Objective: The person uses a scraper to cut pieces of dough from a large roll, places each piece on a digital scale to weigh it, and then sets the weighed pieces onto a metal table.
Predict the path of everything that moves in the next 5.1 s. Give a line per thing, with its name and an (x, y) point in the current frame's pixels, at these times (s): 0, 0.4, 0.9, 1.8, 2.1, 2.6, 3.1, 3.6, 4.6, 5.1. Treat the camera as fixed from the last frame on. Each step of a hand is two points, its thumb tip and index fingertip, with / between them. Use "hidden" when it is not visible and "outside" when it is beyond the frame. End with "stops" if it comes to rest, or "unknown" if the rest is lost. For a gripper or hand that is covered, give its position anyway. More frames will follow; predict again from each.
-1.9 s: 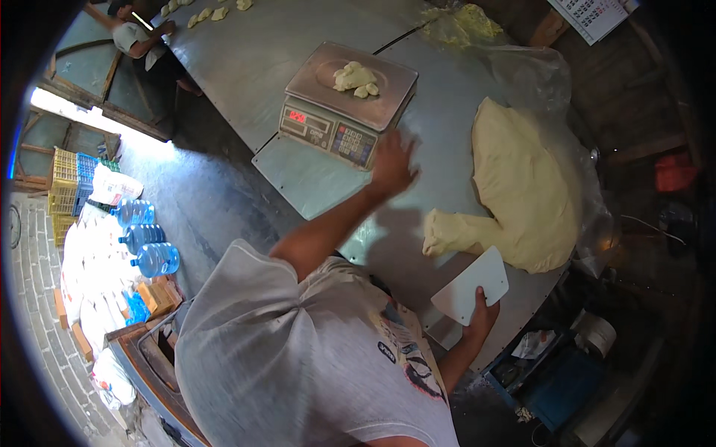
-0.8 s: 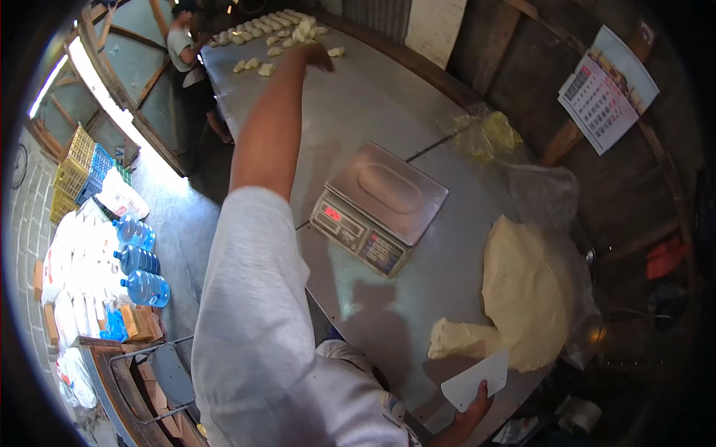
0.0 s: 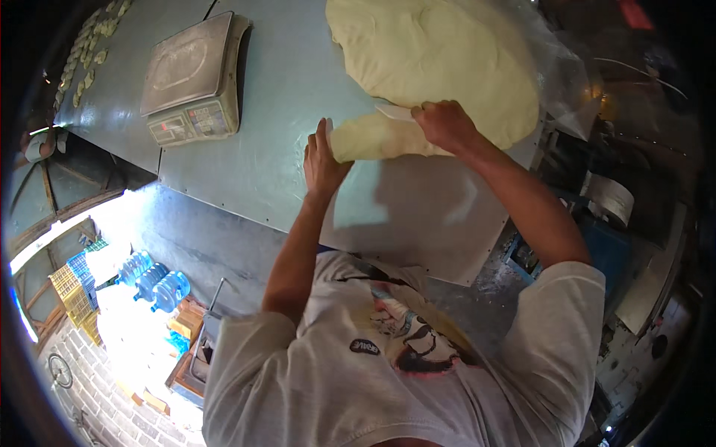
white plastic dough scraper: (397, 113) (383, 86) (298, 167) (338, 171) (312, 153) (375, 182) (342, 166) (328, 176) (361, 177) (338, 170)
rounded dough piece: hidden hidden (289, 193) (151, 87) stops
tiny dough scrap: hidden hidden hidden hidden (285, 139) (208, 113) (137, 95) stops
left hand: (353, 151)/(327, 117) (345, 189)/(333, 171) (311, 196)/(297, 171) (317, 167)/(320, 156) (275, 138)/(267, 128) (170, 75)/(141, 73) (326, 162)/(327, 153) (170, 77)/(149, 79) (329, 164)/(332, 153) (312, 160)/(315, 151)
right hand: (425, 111)/(423, 109) (403, 93)/(402, 92) (309, 180)/(309, 169) (335, 172)/(347, 154) (312, 151)/(319, 135) (378, 180)/(391, 164) (342, 167)/(354, 153) (329, 170)/(338, 154) (362, 172)/(375, 159) (340, 167)/(352, 152)

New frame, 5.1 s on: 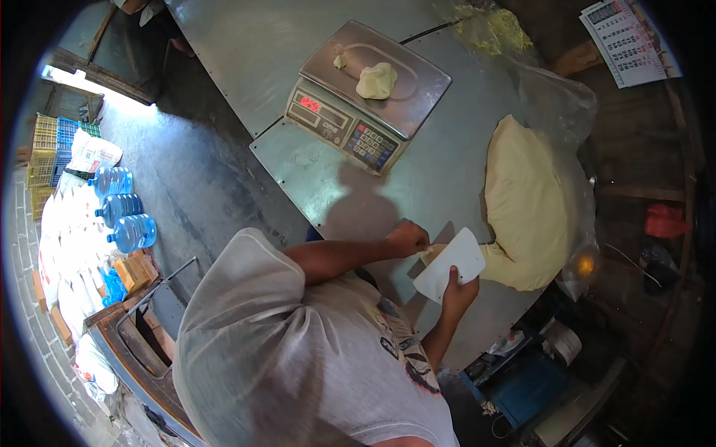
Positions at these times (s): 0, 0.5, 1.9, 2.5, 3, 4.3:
white plastic dough scraper: (450, 265) (460, 260) (470, 290) (484, 275) (451, 236) (474, 282)
wedge-shaped dough piece: hidden hidden hidden hidden (450, 241) (400, 93)
left hand: (425, 243)/(429, 236) (340, 58)/(340, 45) (414, 177)/(415, 162) (434, 266)/(444, 241) (441, 248)/(433, 223) (465, 206)/(453, 191)
right hand: (455, 264)/(466, 258) (466, 261)/(476, 254) (479, 290)/(488, 280) (485, 279)/(496, 269) (452, 237)/(461, 221) (480, 279)/(487, 269)

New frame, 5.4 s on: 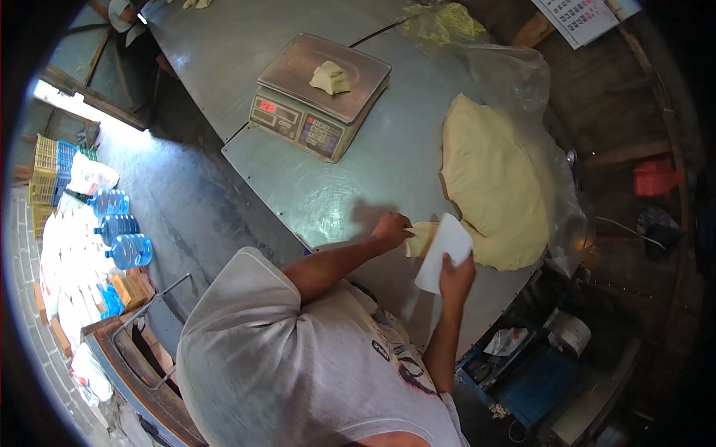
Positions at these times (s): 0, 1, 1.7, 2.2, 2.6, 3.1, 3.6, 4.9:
white plastic dough scraper: (444, 254) (444, 274) (410, 254) (447, 281) (454, 279) (447, 256) (424, 268) (454, 270)
left hand: (411, 235)/(409, 225) (415, 226)/(420, 221) (378, 177)/(377, 186) (356, 67)/(334, 43) (424, 230)/(422, 208) (415, 245)/(412, 239) (398, 206)/(393, 207) unknown
right hand: (446, 252)/(460, 241) (451, 270)/(462, 262) (418, 249)/(427, 239) (457, 279)/(466, 272) (463, 277)/(471, 268) (451, 254)/(468, 240) (430, 263)/(441, 252) (464, 269)/(474, 262)

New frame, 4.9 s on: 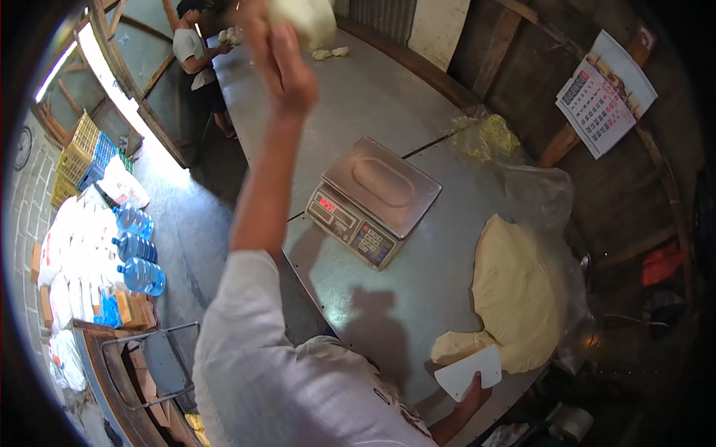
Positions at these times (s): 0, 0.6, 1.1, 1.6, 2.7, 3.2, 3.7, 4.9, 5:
white plastic dough scraper: (469, 372) (503, 390) (513, 336) (475, 322) (511, 352) (490, 336) (523, 355) (515, 357) (515, 357)
large mass of dough: (517, 295) (517, 295) (511, 304) (504, 311) (514, 305) (510, 303) (498, 294) stops
clear plastic sheet: (550, 229) (550, 229) (550, 229) (550, 229) (550, 229) (550, 229) (550, 229) (573, 281) (578, 273)
left hand: (302, 30)/(288, 9) (428, 304)/(434, 278) (451, 357)/(454, 329) (460, 366)/(454, 348) (463, 401)/(458, 391) (494, 401)/(483, 397) (507, 380)/(504, 362) (514, 385)/(510, 373) (514, 382)/(509, 369)
right hand: (478, 371)/(487, 365) (509, 392)/(519, 384) (518, 346)/(518, 342) (486, 330)/(484, 327) (521, 347)/(518, 345) (491, 336)/(487, 330) (530, 349)/(525, 347) (609, 290)/(610, 284) (617, 271)/(619, 264)

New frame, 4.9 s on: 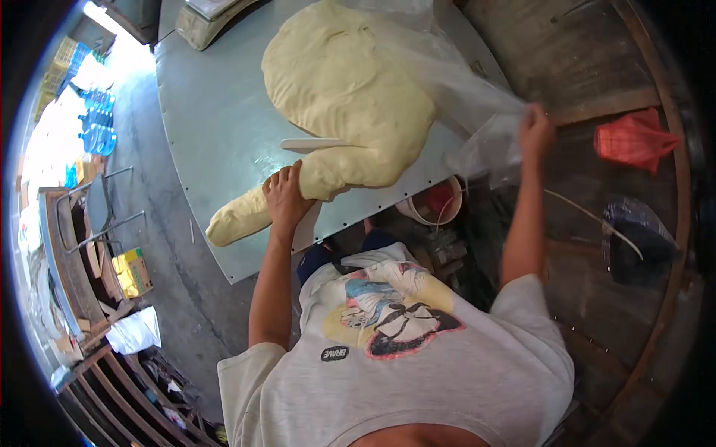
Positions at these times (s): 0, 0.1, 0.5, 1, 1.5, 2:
white plastic dough scraper: (313, 144) (313, 144) (302, 146) (386, 125) (354, 153) (333, 143)
clear plastic sheet: (464, 95) (479, 94) (463, 83) stops
left hand: (317, 194)/(298, 161) (318, 190)/(300, 156) (315, 191)/(294, 158) (336, 169)/(329, 142) (343, 185)/(334, 153) (352, 187)/(338, 161)
right hand: (523, 115)/(525, 108) (543, 97)/(548, 92) (315, 139)/(315, 136) (396, 127)/(395, 116) (370, 152)/(367, 150) (346, 142)/(347, 138)

